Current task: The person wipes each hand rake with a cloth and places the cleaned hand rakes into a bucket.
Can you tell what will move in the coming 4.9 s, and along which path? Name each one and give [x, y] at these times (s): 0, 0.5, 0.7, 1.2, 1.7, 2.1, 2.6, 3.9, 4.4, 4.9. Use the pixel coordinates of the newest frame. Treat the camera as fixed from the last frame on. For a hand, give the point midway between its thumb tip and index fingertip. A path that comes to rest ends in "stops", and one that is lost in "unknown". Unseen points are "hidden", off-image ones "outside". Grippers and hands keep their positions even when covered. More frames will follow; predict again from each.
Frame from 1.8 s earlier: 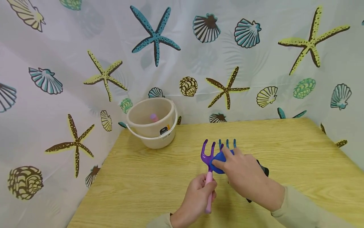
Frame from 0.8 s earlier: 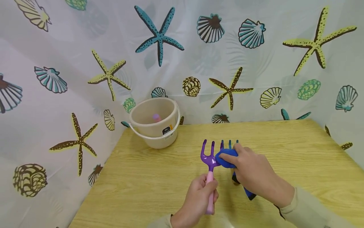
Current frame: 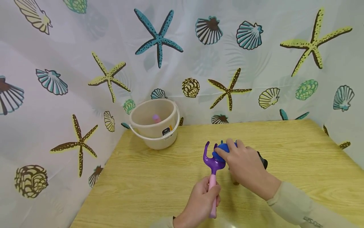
blue and black cloth: [222, 151] [220, 160] [221, 158] [225, 146] [230, 156] [231, 149] [223, 165] [223, 165] [216, 162] [221, 166]
right hand: [222, 153] [218, 163] [220, 159] [223, 151] [227, 158] [227, 152] [220, 167] [222, 165] [216, 163] [221, 170]

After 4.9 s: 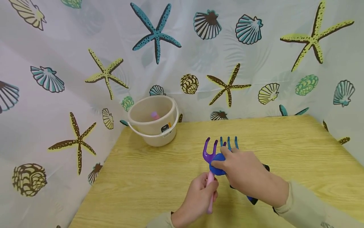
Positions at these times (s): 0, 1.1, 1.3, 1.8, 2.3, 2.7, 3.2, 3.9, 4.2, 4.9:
purple hand rake with pink handle: [210, 173] [213, 172] [213, 173] [212, 170] [211, 169] [210, 167] [210, 169] [219, 175] [217, 173] [214, 172]
blue and black cloth: [219, 163] [219, 156] [220, 150] [221, 144] [227, 156] [230, 145] [219, 157] [215, 146] [214, 147] [227, 157]
left hand: [218, 177] [219, 180] [220, 181] [218, 177] [216, 175] [217, 174] [217, 175] [224, 183] [223, 182] [221, 179]
right hand: [219, 167] [221, 158] [221, 156] [220, 150] [224, 157] [227, 146] [216, 159] [213, 149] [212, 150] [224, 161]

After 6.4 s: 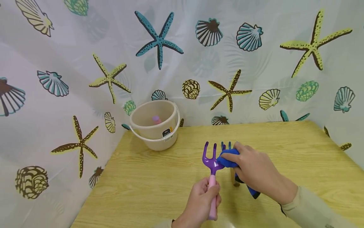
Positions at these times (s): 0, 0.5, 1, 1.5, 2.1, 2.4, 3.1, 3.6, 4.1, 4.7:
purple hand rake with pink handle: [213, 175] [212, 175] [211, 174] [214, 176] [218, 181] [215, 180] [218, 179] [218, 180] [216, 182] [220, 181]
blue and black cloth: [230, 158] [228, 148] [226, 156] [223, 161] [228, 145] [219, 164] [219, 154] [214, 155] [217, 168] [217, 166]
left hand: [220, 182] [219, 182] [218, 181] [221, 184] [223, 189] [222, 187] [224, 187] [224, 188] [223, 185] [225, 187]
right hand: [226, 159] [225, 154] [223, 161] [221, 162] [225, 158] [219, 165] [220, 159] [214, 159] [218, 170] [217, 168]

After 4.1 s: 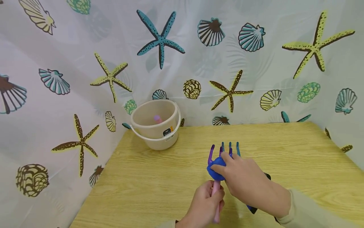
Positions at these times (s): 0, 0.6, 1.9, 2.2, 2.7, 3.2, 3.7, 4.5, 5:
purple hand rake with pink handle: [217, 182] [220, 181] [216, 181] [219, 180] [215, 176] [214, 174] [212, 172] [209, 167] [208, 170]
blue and black cloth: [217, 168] [217, 166] [225, 173] [228, 167] [230, 164] [233, 148] [237, 147] [228, 151] [220, 163]
left hand: [223, 186] [226, 188] [223, 184] [224, 187] [221, 182] [221, 181] [216, 176] [213, 170] [212, 171]
right hand: [218, 170] [218, 169] [225, 176] [227, 172] [227, 166] [229, 152] [234, 149] [224, 153] [217, 165]

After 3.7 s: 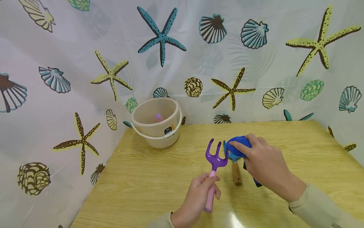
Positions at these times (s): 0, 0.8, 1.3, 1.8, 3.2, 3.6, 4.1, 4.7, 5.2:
purple hand rake with pink handle: [213, 171] [211, 166] [210, 169] [210, 169] [213, 173] [211, 179] [218, 176] [214, 180] [221, 176]
blue and black cloth: [239, 146] [230, 150] [221, 162] [225, 152] [219, 157] [214, 166] [218, 145] [213, 167] [227, 150]
left hand: [217, 175] [214, 169] [213, 170] [213, 171] [216, 176] [215, 175] [221, 180] [219, 177] [223, 180]
right hand: [236, 148] [226, 152] [218, 164] [222, 156] [218, 159] [215, 168] [216, 149] [214, 170] [225, 158]

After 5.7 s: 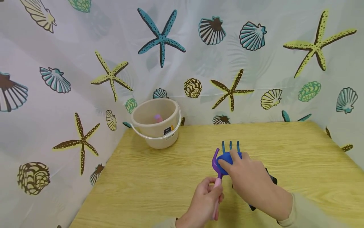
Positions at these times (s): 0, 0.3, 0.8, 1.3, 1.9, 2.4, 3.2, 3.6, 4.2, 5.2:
purple hand rake with pink handle: [219, 178] [218, 177] [214, 174] [215, 176] [215, 177] [212, 174] [215, 175] [210, 178] [209, 172] [207, 169]
blue and black cloth: [226, 161] [230, 156] [224, 162] [224, 156] [225, 153] [224, 162] [228, 160] [220, 167] [223, 160] [219, 164]
left hand: [221, 179] [220, 179] [216, 176] [217, 178] [217, 179] [215, 178] [217, 177] [215, 174] [212, 173] [211, 170]
right hand: [224, 169] [227, 161] [225, 165] [225, 159] [227, 154] [223, 162] [225, 164] [217, 170] [219, 163] [216, 165]

